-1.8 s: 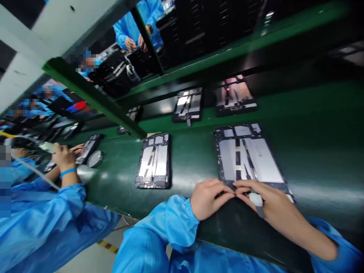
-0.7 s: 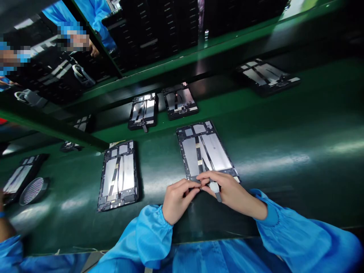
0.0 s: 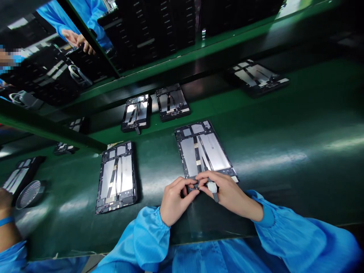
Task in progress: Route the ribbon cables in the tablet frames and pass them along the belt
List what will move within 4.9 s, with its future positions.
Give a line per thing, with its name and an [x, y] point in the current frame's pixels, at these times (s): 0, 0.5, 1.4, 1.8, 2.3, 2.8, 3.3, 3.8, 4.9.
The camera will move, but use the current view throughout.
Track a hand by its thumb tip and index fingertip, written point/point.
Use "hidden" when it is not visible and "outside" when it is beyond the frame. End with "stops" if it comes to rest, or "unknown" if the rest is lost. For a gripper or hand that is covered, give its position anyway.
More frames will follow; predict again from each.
black tweezers with white label: [213, 189] [211, 190] [215, 192] [212, 194] [212, 194] [233, 192] [237, 187] [229, 194] [217, 159]
left hand: [197, 191]/[197, 184] [196, 192]/[196, 192] [200, 195]/[199, 189] [194, 195]/[198, 190] [190, 198]/[199, 191] [191, 197]/[201, 189] [189, 196]/[200, 188] [191, 196]/[200, 190] [197, 198]/[202, 192]
right hand: [202, 185]/[195, 179] [204, 187]/[197, 182] [209, 189]/[199, 182] [213, 190]/[197, 183] [214, 191]/[197, 180] [218, 191]/[208, 181] [223, 184]/[219, 187] [216, 195]/[209, 194] [205, 170]/[211, 169]

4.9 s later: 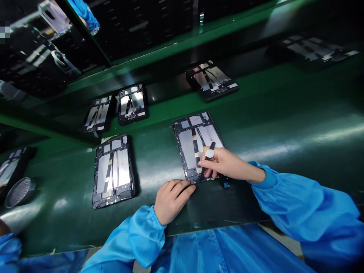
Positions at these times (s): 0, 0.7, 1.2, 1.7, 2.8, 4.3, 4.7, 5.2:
black tweezers with white label: [209, 155] [209, 158] [211, 158] [225, 160] [234, 152] [235, 156] [240, 154] [250, 167]
open tablet frame with ribbon cables: [200, 146] [203, 146] [204, 146] [203, 146] [203, 147] [115, 115] stops
open tablet frame with ribbon cables: [132, 104] [132, 104] [132, 104] [132, 104] [132, 104] [123, 104] [196, 143] [205, 152]
left hand: [188, 193]/[194, 187] [193, 193]/[197, 187] [191, 194]/[200, 186] [190, 192]/[199, 185] [195, 193]/[199, 185] [110, 127]/[111, 131] [190, 170]/[194, 174] [191, 188]/[187, 168]
right hand: [196, 166]/[203, 165] [196, 168]/[201, 168] [199, 166]/[204, 168] [211, 167]/[215, 170] [222, 150]/[224, 156] [224, 153]/[213, 150] [229, 151]/[223, 139] [236, 175]/[231, 153]

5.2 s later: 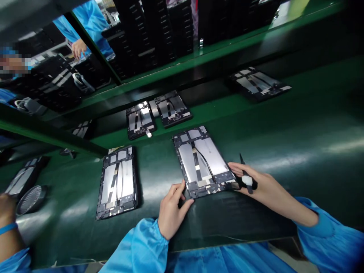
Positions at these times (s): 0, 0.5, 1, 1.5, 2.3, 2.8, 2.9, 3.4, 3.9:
black tweezers with white label: [246, 177] [229, 198] [214, 192] [211, 196] [228, 193] [232, 191] [234, 190] [223, 198] [223, 209]
left hand: [189, 196]/[186, 177] [193, 196]/[195, 190] [196, 195]/[196, 192] [192, 199]/[196, 194] [188, 200]/[197, 192] [188, 200]/[197, 192] [187, 200]/[197, 193] [187, 203]/[196, 196] [202, 233]/[213, 229]
right hand: [233, 185]/[227, 163] [219, 189]/[205, 179] [203, 188]/[195, 181] [208, 191]/[192, 184] [215, 190]/[202, 180] [219, 189]/[216, 190] [221, 189]/[216, 189] [210, 198]/[205, 196] [209, 213]/[214, 215]

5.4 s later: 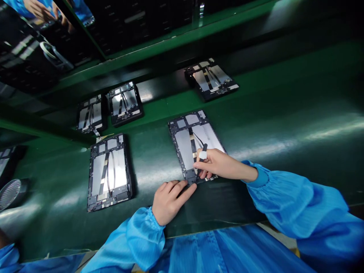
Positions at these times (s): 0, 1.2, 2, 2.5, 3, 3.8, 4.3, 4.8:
black tweezers with white label: [203, 155] [217, 157] [217, 147] [232, 156] [237, 150] [239, 154] [246, 167] [210, 182]
open tablet frame with ribbon cables: [196, 146] [196, 145] [187, 149] [144, 96] [136, 97] stops
open tablet frame with ribbon cables: [125, 103] [125, 103] [125, 103] [125, 103] [104, 97] [198, 153] [202, 151] [203, 148]
left hand: [184, 191]/[193, 185] [184, 188]/[196, 181] [191, 192]/[191, 180] [138, 116]/[141, 107] [95, 114]/[94, 118] [167, 157]/[165, 147] [185, 186]/[182, 170] [193, 185]/[193, 183]
right hand: [191, 165]/[196, 168] [203, 166]/[210, 167] [205, 148]/[208, 152] [217, 153]/[207, 154] [221, 148]/[214, 144] [229, 152]/[221, 140] [231, 173]/[228, 156] [204, 177]/[190, 173]

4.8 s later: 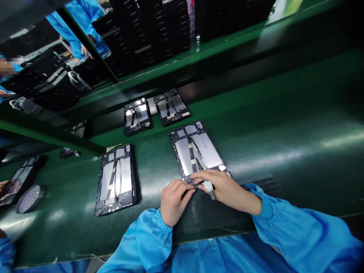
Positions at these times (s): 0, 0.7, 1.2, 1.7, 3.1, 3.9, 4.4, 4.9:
black tweezers with white label: [209, 187] [209, 186] [208, 186] [207, 187] [217, 186] [217, 189] [216, 199] [219, 179]
left hand: [193, 190]/[193, 189] [193, 189]/[192, 187] [192, 189]/[193, 182] [192, 191]/[192, 190] [187, 194]/[194, 186] [184, 196]/[192, 189] [194, 224]/[204, 220] [192, 220]/[204, 218]
right hand: [203, 182]/[190, 178] [197, 182]/[191, 178] [197, 183]/[191, 178] [200, 185]/[190, 178] [207, 186]/[200, 184] [206, 192]/[199, 190] [204, 204]/[208, 205] [202, 185]/[209, 188]

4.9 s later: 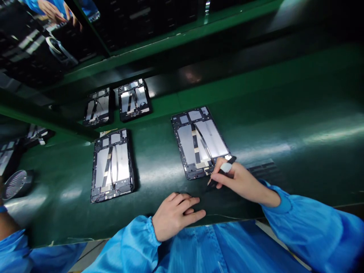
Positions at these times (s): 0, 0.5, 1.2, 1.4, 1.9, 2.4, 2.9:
black tweezers with white label: [225, 168] [205, 151] [205, 150] [205, 150] [220, 154] stops
left hand: [192, 207]/[204, 206] [185, 184]/[191, 178] [185, 183]/[191, 177] [185, 183]/[195, 177] [185, 182]/[195, 175] [186, 182]/[197, 174] [189, 180]/[201, 172]
right hand: [206, 174]/[212, 177] [193, 161]/[198, 162] [193, 161]/[197, 161] [192, 160]/[197, 160] [207, 159]/[210, 163] stops

